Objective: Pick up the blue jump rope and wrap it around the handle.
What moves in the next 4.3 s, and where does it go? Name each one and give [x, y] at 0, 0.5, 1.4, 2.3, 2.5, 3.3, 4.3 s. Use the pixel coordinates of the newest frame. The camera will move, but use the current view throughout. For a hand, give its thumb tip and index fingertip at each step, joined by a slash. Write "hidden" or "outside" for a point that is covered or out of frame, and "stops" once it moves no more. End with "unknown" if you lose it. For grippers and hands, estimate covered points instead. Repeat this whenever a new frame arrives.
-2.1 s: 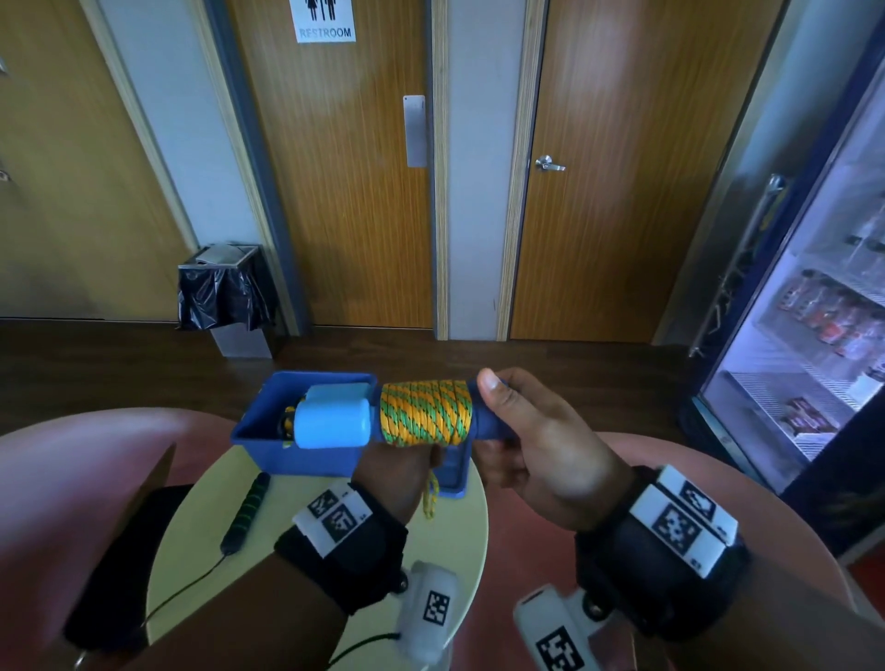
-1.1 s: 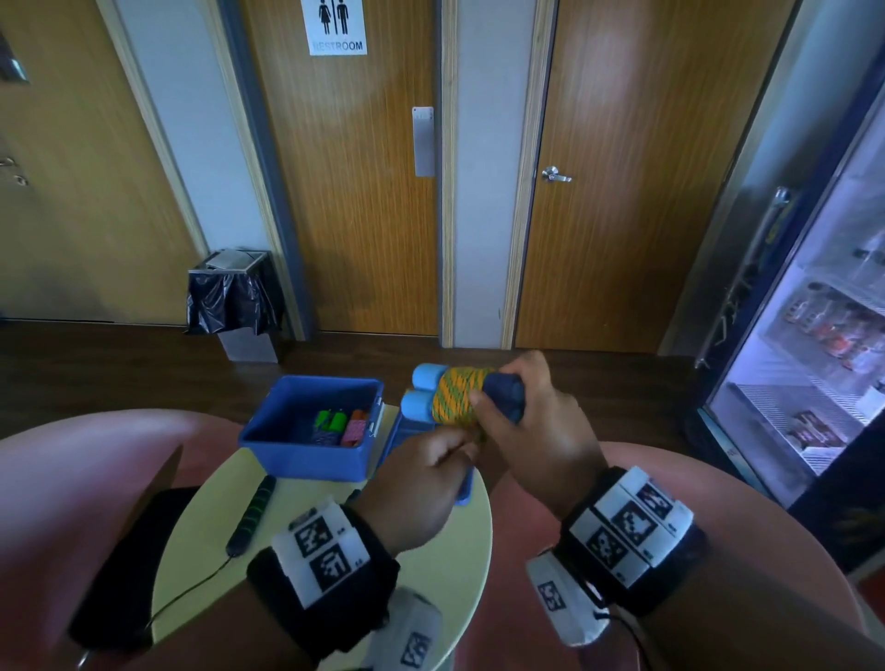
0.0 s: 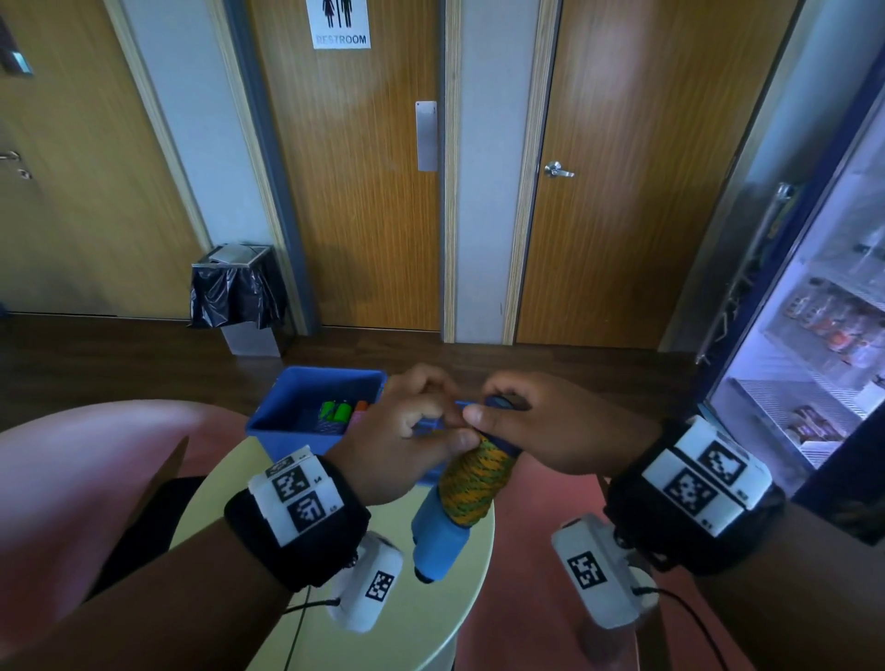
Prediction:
blue-handled jump rope with yellow-green cord: [467, 491] [455, 454] [462, 413] [439, 415] [419, 412] [257, 395] [219, 410]
left hand: [472, 434]/[465, 440] [441, 390]/[422, 421] [417, 365]/[397, 400] [421, 351]/[411, 393] [402, 347]/[390, 393] [253, 342]/[236, 342] [190, 334]/[231, 357]
right hand: [461, 406]/[484, 422] [448, 379]/[458, 377] [462, 380]/[429, 394] [425, 373]/[413, 392] [387, 393]/[387, 352] [234, 374]/[254, 339] [228, 350]/[240, 359]

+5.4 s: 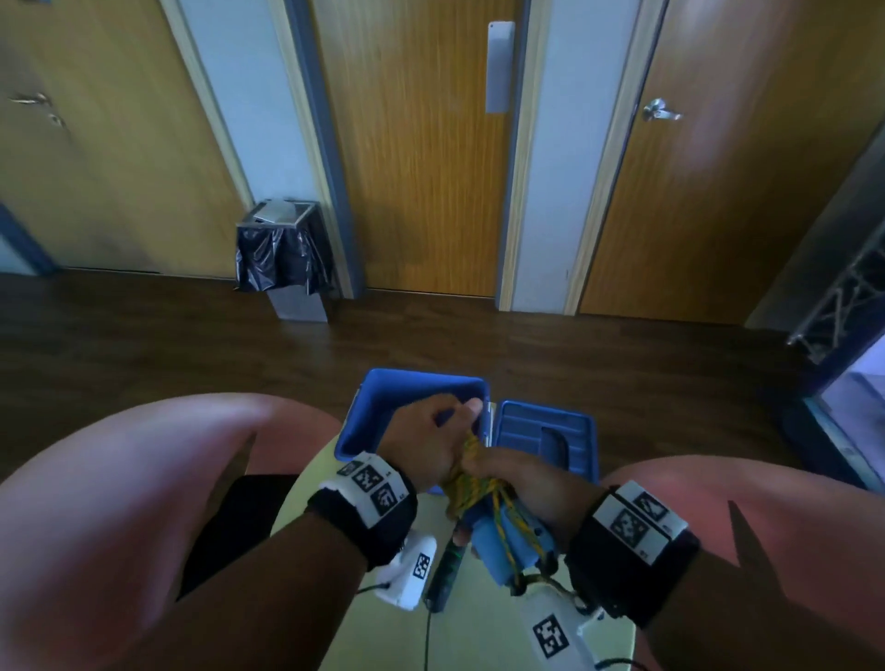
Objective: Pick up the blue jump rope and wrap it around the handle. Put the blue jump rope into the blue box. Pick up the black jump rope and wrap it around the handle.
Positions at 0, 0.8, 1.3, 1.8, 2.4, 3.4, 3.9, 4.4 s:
blue-handled jump rope with yellow-green cord: [487, 505] hidden hidden hidden [380, 459] stops

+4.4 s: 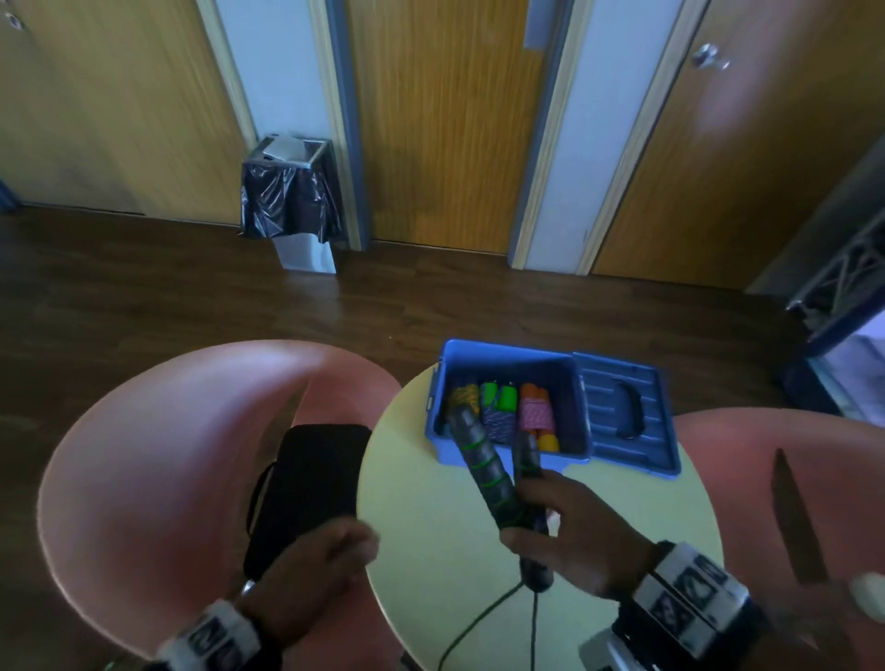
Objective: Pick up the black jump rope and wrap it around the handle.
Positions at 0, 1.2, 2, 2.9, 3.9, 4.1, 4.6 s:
black jump rope with green-striped handles: hidden outside outside [792, 494] [603, 415] [609, 386] [601, 393]

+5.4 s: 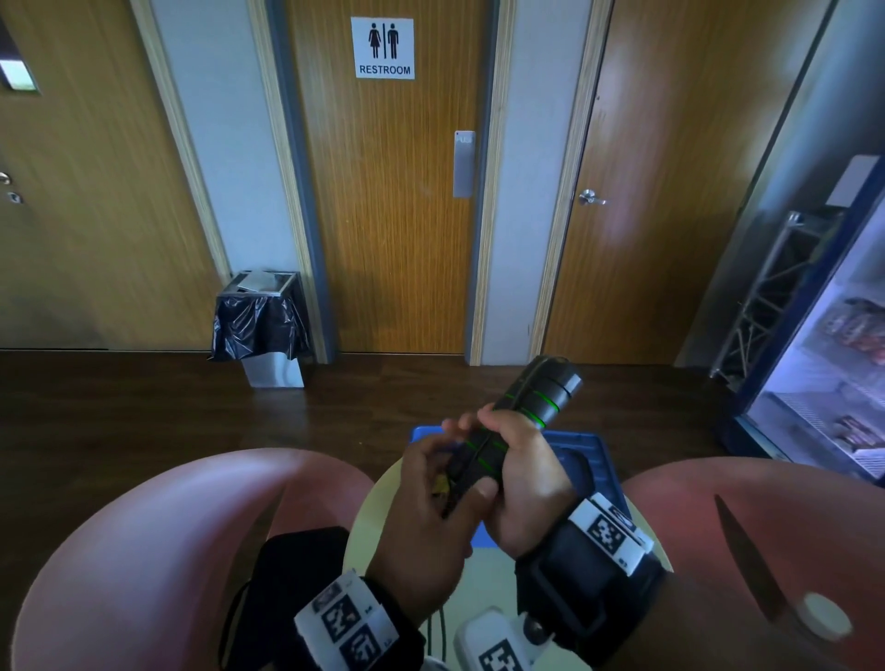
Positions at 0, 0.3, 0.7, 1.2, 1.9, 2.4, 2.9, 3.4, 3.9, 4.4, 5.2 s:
black jump rope with green-striped handles: [509, 432] [514, 437] [538, 473] [642, 430] [745, 432] [832, 436] [709, 451] [609, 455] [537, 473] [455, 477] [473, 453]
left hand: [489, 478]/[464, 441] [500, 476]/[496, 448] [528, 484]/[526, 466] [628, 403]/[607, 384] [707, 396]/[692, 431] [781, 381]/[754, 391] [713, 390]/[647, 372] [584, 414]/[549, 379] [491, 402]/[478, 386] [420, 389]/[437, 378] [435, 426]/[416, 439]
right hand: [469, 412]/[463, 422] [500, 390]/[473, 418] [552, 491]/[572, 463] [637, 474]/[633, 452] [761, 454]/[711, 441] [848, 435]/[794, 424] [745, 453]/[711, 440] [621, 502]/[585, 481] [530, 490]/[475, 465] [448, 486]/[397, 493] [460, 502]/[446, 466]

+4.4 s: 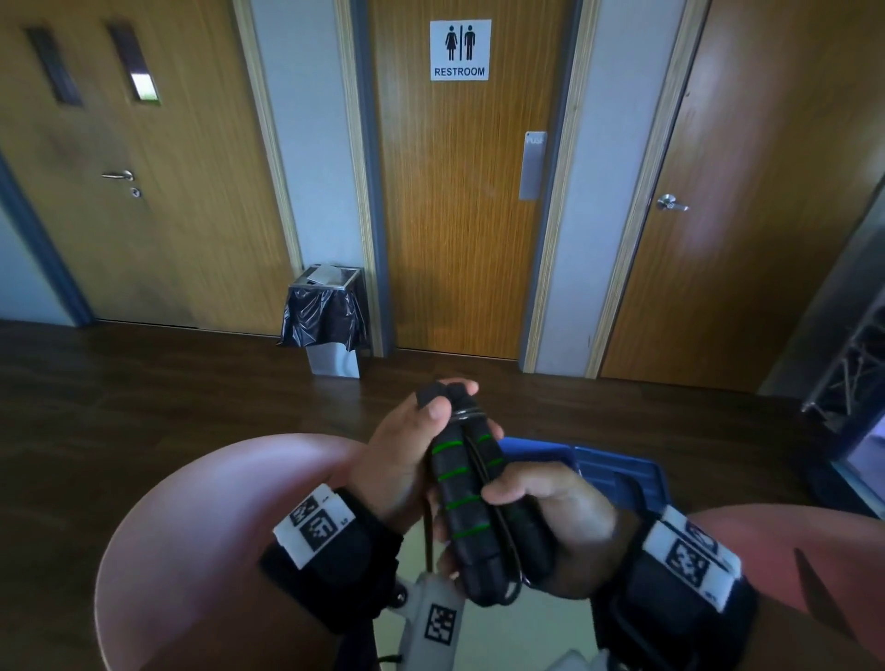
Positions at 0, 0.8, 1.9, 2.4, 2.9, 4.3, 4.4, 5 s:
black jump rope with green-striped handles: [484, 495] [507, 472] hidden [464, 483] [475, 492] [572, 467] [597, 460] [783, 496]
left hand: [455, 402]/[477, 389] [468, 440]/[450, 450] unknown
right hand: [475, 505]/[425, 503] [489, 521]/[480, 481] unknown

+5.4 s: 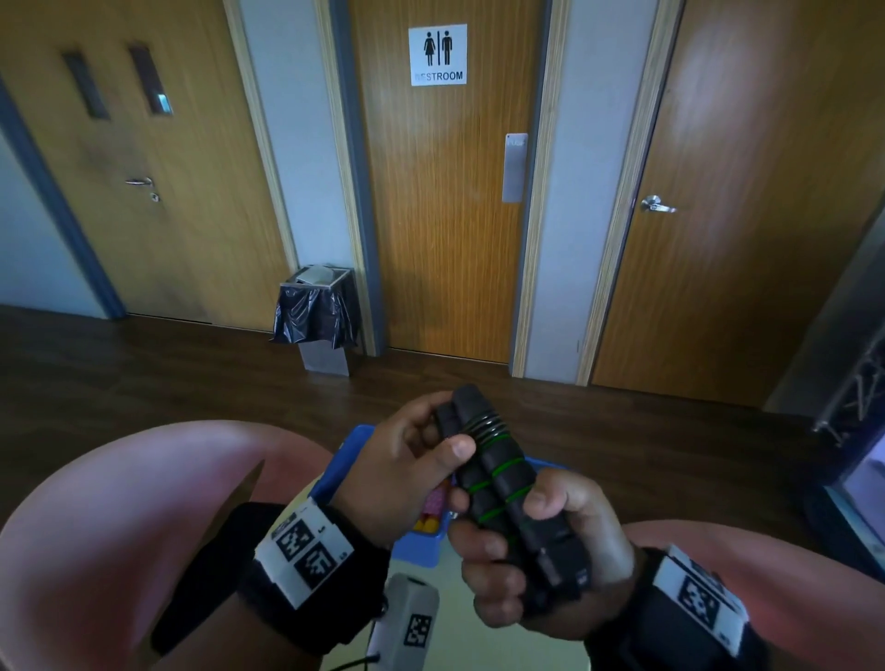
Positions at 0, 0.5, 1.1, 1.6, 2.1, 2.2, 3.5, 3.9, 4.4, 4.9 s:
black jump rope with green-striped handles: [507, 495] [528, 503] [518, 507] [447, 449] [336, 473] [308, 461] [171, 470] [238, 462] [385, 447] [462, 474]
left hand: [468, 440]/[472, 403] [475, 450]/[481, 401] [474, 441]/[481, 412] [449, 424]/[426, 400] [314, 432]/[329, 383] [276, 428]/[301, 370] [151, 430]/[180, 434] [195, 407]/[283, 382] [378, 415]/[384, 405] [420, 453]/[420, 457]
right hand: [505, 507]/[447, 504] [535, 541]/[485, 513] [514, 510]/[455, 509] [445, 498]/[467, 442] [314, 531]/[323, 504] [284, 506]/[281, 488] [118, 495]/[122, 477] [222, 456]/[183, 481] [371, 517]/[391, 499] [457, 551]/[460, 527]

